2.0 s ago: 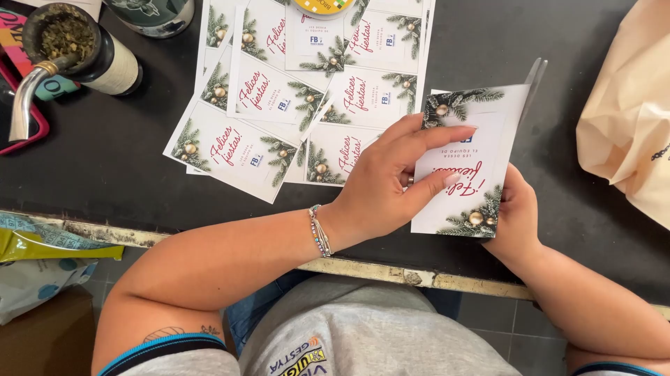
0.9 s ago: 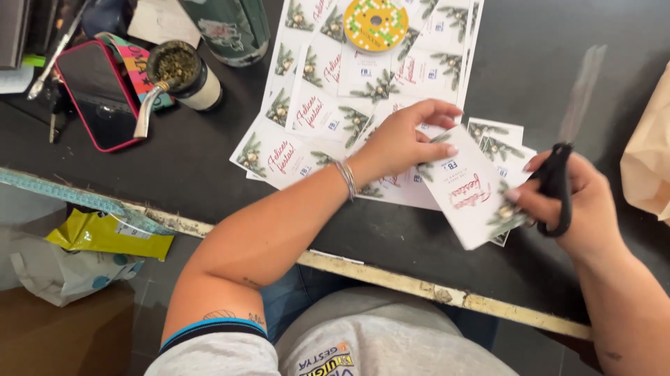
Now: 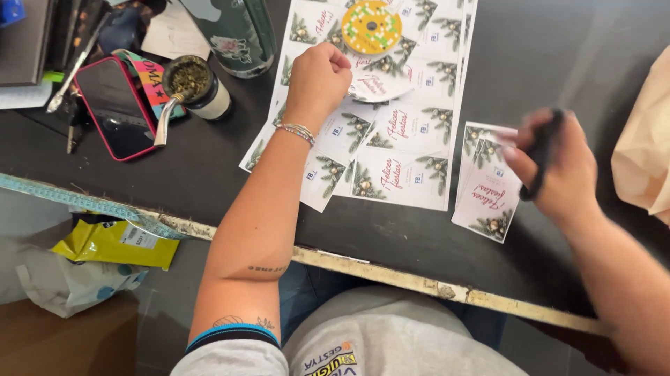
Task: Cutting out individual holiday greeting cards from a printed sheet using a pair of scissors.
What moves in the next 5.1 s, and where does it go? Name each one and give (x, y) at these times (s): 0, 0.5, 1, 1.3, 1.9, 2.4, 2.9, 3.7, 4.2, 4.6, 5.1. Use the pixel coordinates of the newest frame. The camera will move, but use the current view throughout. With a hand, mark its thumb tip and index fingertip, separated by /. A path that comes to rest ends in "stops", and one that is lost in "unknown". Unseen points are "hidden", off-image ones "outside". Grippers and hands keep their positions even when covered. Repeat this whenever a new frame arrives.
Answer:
black-handled scissors: (552, 125) (367, 14) outside (389, 33) (550, 126) (560, 132) (597, 119) (533, 163) (528, 168) (529, 178) (497, 214)
white holiday greeting card: (491, 193) (491, 193) (491, 193) (491, 193) (491, 193) (497, 190) (513, 164) (458, 147) (453, 163) (428, 134) (425, 147)
yellow ribbon spool: (371, 28) (356, 22) outside (373, 46) (381, 52) stops
left hand: (336, 74)/(347, 71) (346, 69)/(335, 78) (365, 84)/(354, 92) (395, 96)/(366, 94) (462, 203)/(473, 146) (478, 232)/(490, 183) (462, 213)/(485, 168) (473, 181)/(462, 196) (482, 197)/(469, 213) (453, 150)/(460, 180) (462, 169)/(469, 182)
right hand: (505, 147)/(532, 130) (385, 48)/(375, 9) (414, 22)/outside (402, 65)/(391, 28) (520, 161)/(552, 128) (525, 173)/(562, 134) (568, 146)/(603, 118) (486, 193)/(512, 171) (487, 203)/(511, 181) (492, 211)/(494, 184) (473, 254)/(474, 229)

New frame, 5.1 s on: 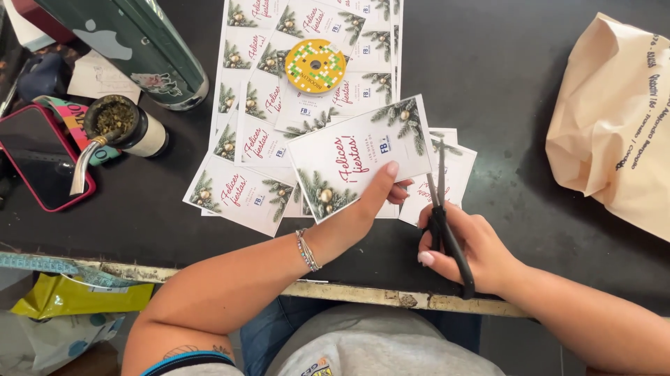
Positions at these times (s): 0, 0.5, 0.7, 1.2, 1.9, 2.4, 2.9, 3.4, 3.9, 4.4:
black-handled scissors: (439, 214) (442, 191) (439, 189) stops
white holiday greeting card: (361, 157) (367, 158) (364, 153) (357, 146) (353, 139) (365, 149) (368, 156) stops
right hand: (420, 257)/(421, 231) (423, 232)/(423, 215) (422, 228)/(422, 211) (420, 231)/(419, 217) (422, 227)/(422, 216) (420, 230)/(418, 219) (422, 228)/(418, 219) (424, 228)/(419, 223) stops

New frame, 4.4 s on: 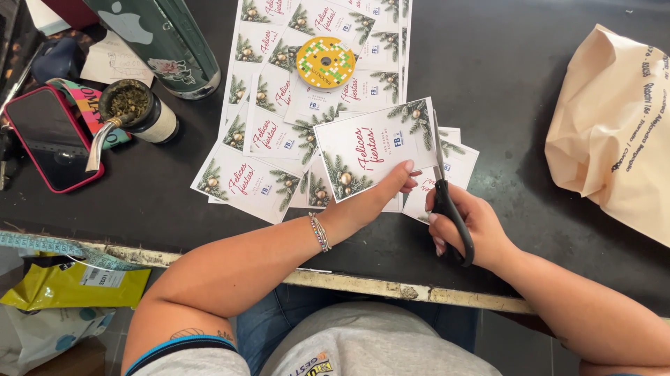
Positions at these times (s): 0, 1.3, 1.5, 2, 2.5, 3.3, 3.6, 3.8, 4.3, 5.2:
black-handled scissors: (442, 183) (440, 182) (440, 183) (442, 181) (444, 181) (443, 181) (446, 180) (472, 156) (447, 169) (441, 178)
white holiday greeting card: (376, 147) (376, 149) (376, 149) (377, 149) (383, 157) (384, 157) (386, 158) (399, 143) (393, 88) (377, 102)
left hand: (411, 164)/(413, 177) (411, 169)/(412, 183) (410, 168)/(412, 184) (413, 173)/(413, 185) (420, 179)/(418, 191) (418, 178)/(416, 192) (419, 184)/(415, 196) (415, 173)/(411, 182) (385, 129)/(349, 90) (402, 148)/(397, 127)
right hand: (433, 217)/(426, 215) (430, 217)/(428, 212) (430, 218)/(428, 213) (430, 215)/(429, 210) (434, 212)/(433, 208) (431, 212)/(429, 208) (431, 210)/(431, 203) (447, 187)/(449, 180) (432, 201)/(431, 191) (429, 216)/(426, 201)

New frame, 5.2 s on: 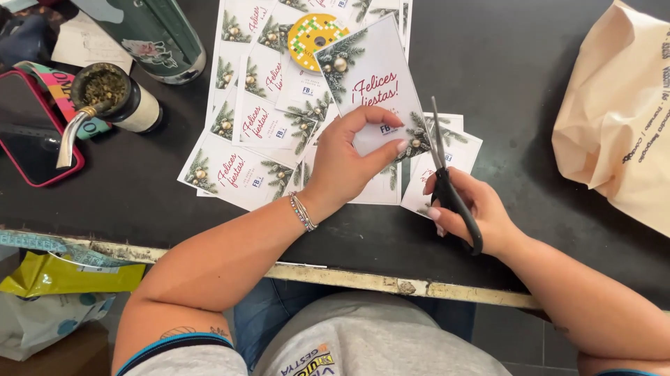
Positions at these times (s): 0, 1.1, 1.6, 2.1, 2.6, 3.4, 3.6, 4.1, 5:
left hand: (402, 142)/(396, 119) (406, 147)/(402, 114) (407, 148)/(403, 115) (407, 148)/(403, 114) (407, 149)/(403, 115) (407, 151)/(398, 93) stops

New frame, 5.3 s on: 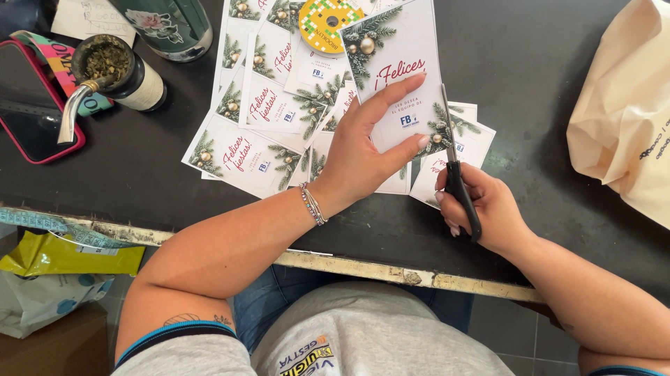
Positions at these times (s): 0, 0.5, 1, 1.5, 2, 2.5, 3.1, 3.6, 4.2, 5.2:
black-handled scissors: (453, 164) (457, 164) (460, 170) (461, 171) (469, 170) (469, 169) (479, 166) (479, 164) (484, 161) (549, 118)
white holiday greeting card: (398, 78) (408, 91) (414, 100) (415, 101) (425, 116) (424, 118) (435, 135) (436, 137) (440, 146) (450, 145)
left hand: (427, 140)/(422, 74) (435, 150)/(431, 85) (436, 160)/(435, 94) (436, 161)/(437, 95) (442, 176)/(444, 111) (442, 177)/(445, 112) (450, 193)/(456, 127) (448, 194)/(456, 130) (453, 202)/(460, 138) (433, 192)/(444, 131)
right hand: (438, 198)/(438, 191) (441, 198)/(440, 191) (442, 198)/(442, 193) (443, 198)/(443, 194) (444, 195)/(448, 195) (444, 197)/(449, 194) (443, 196)/(453, 195) (441, 196)/(453, 194) (436, 199)/(456, 189) (505, 143)/(508, 140)

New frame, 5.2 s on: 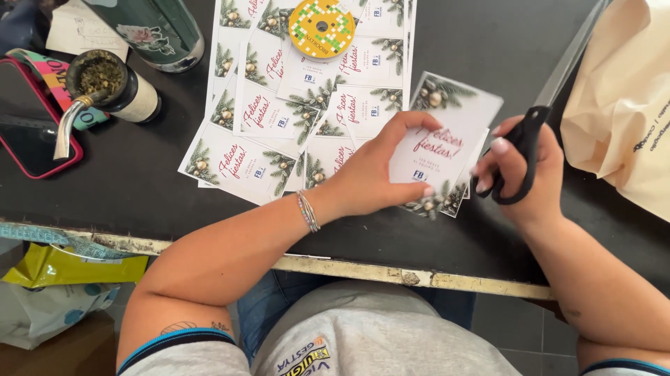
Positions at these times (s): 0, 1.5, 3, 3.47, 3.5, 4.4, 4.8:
black-handled scissors: (538, 113) (508, 164) (447, 168) stops
white holiday greeting card: (440, 144) (408, 158) (375, 133) stops
left hand: (425, 191)/(434, 130) (437, 182)/(429, 199) (414, 152)/(425, 166) (414, 151)/(425, 169) (414, 151)/(424, 169) (416, 154)/(425, 165) (418, 156)/(424, 165)
right hand: (496, 139)/(500, 137) (447, 182)/(471, 170) (427, 209)/(427, 189) (426, 207)/(427, 188) (426, 208)/(427, 188) (429, 204)/(427, 189) (431, 201)/(427, 191)

